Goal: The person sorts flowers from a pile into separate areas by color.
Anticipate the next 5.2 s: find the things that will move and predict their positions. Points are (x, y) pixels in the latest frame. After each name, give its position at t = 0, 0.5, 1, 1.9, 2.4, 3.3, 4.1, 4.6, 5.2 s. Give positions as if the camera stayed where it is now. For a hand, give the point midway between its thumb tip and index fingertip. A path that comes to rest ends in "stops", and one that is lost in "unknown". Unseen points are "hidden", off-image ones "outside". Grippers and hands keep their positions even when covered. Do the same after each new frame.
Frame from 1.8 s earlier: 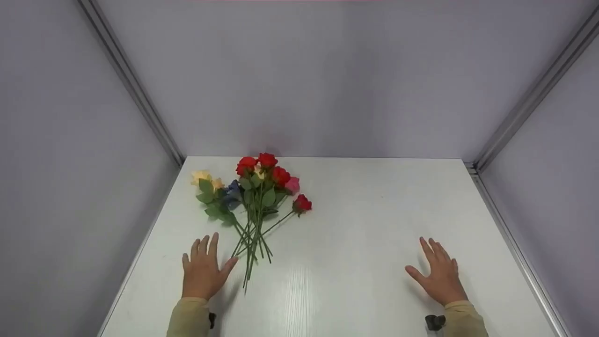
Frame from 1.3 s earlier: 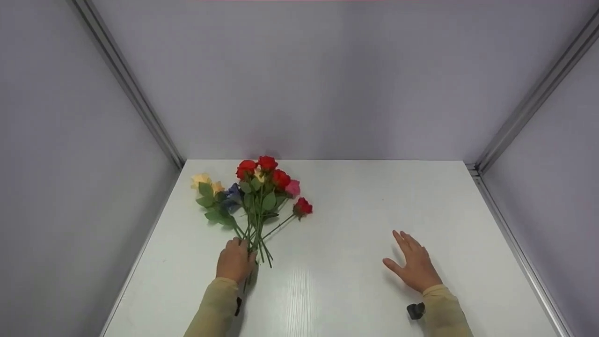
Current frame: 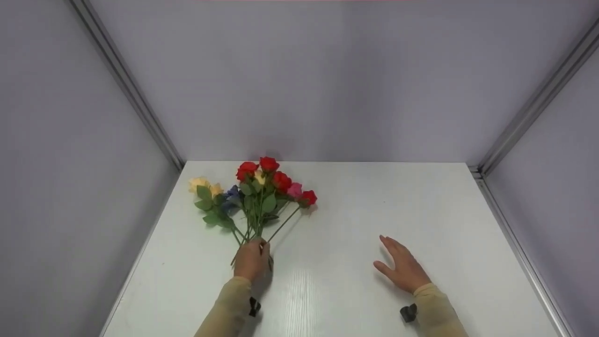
red rose with bare stem: (289, 217) (310, 203) (336, 213) (359, 203) (391, 210) (465, 208) (466, 197) (472, 198) (471, 200)
left hand: (267, 246) (302, 236) (331, 236) (334, 248) (302, 244) (230, 246) (233, 244) (236, 245) (240, 249)
right hand: (377, 250) (364, 247) (344, 230) (358, 216) (398, 230) (478, 235) (481, 227) (484, 235) (479, 237)

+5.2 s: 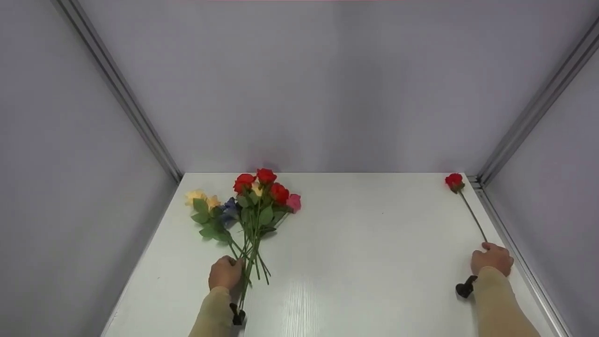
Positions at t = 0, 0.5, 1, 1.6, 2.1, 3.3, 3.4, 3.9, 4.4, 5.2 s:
large yellow rose: (209, 223) (209, 223) (202, 228) (210, 230) (207, 232) (318, 212) (325, 214) (345, 219) (352, 220) (407, 223)
left hand: (237, 263) (230, 260) (222, 263) (208, 255) (204, 258) (310, 243) (318, 245) (337, 251) (334, 259) (246, 271)
right hand: (481, 248) (479, 250) (479, 251) (479, 250) (485, 249) (348, 236) (342, 237) (336, 234) (346, 237) (430, 249)

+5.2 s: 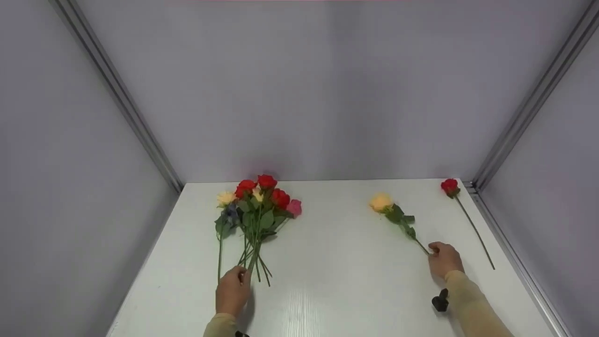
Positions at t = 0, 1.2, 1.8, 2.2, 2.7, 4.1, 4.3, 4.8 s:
large yellow rose: (405, 226) (424, 215) stops
red rose with leaves: (259, 220) (259, 220) (259, 220) (259, 220) (259, 220) (259, 219) (256, 218) (268, 208)
left hand: (247, 273) (238, 287) (239, 286) (238, 287) (232, 277) (246, 259) (248, 254) (266, 243)
right hand: (428, 251) (441, 249) (436, 247) (435, 249) (437, 249) (438, 248) (439, 247) (438, 240)

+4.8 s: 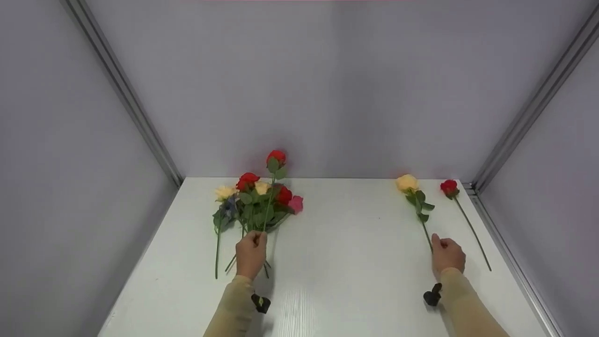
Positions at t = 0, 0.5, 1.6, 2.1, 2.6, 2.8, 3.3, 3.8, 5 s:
red rose with leaves: (269, 202) (306, 200) (354, 207) (384, 204) (444, 204) (458, 207) (458, 223) (463, 224) (465, 226)
left hand: (265, 236) (298, 237) (336, 254) (289, 257) (240, 262) (228, 265) (222, 269) (222, 271) (212, 259)
right hand: (432, 239) (372, 228) (345, 234) (394, 232) (454, 233) (470, 238) (482, 251) (484, 254) (488, 256)

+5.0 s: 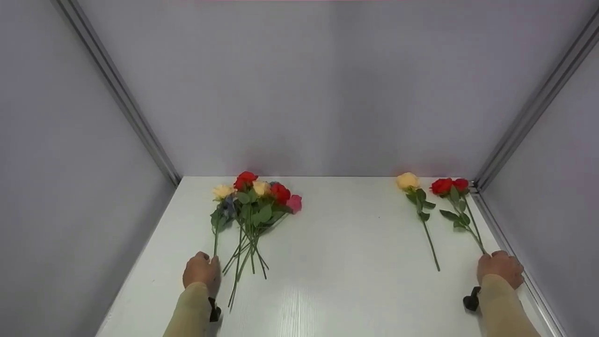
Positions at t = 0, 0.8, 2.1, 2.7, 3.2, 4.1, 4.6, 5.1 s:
small yellow rose: (218, 221) (211, 220) (324, 206) (356, 209) (385, 203) (417, 222) stops
left hand: (209, 260) (200, 254) (302, 235) (341, 251) (288, 260) (235, 259) (238, 245) (239, 231)
right hand: (490, 256) (487, 251) (346, 236) (343, 238) (402, 236) (435, 252) stops

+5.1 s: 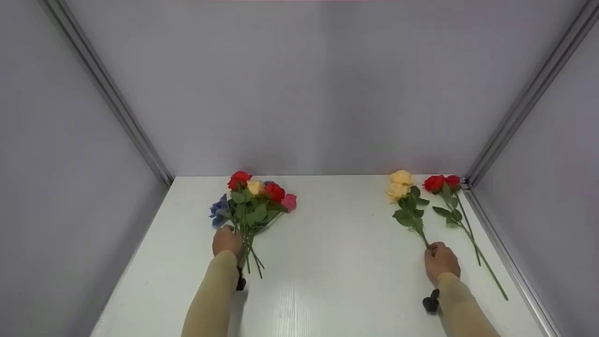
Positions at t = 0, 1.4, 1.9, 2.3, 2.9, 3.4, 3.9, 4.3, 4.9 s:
blue iris: (223, 213) (218, 215) (213, 215) (194, 217) (173, 193) (192, 177) (224, 174) (270, 177) (297, 188)
pink rose with leaves: hidden hidden (228, 215) (212, 218) (210, 223) (208, 229) stops
left hand: (233, 231) (231, 231) (224, 231) (210, 229) (187, 207) (203, 193) (237, 192) (278, 198) (303, 208)
right hand: (427, 248) (427, 248) (427, 248) (427, 247) (426, 247) (426, 247) (414, 239) (346, 247) (326, 258)

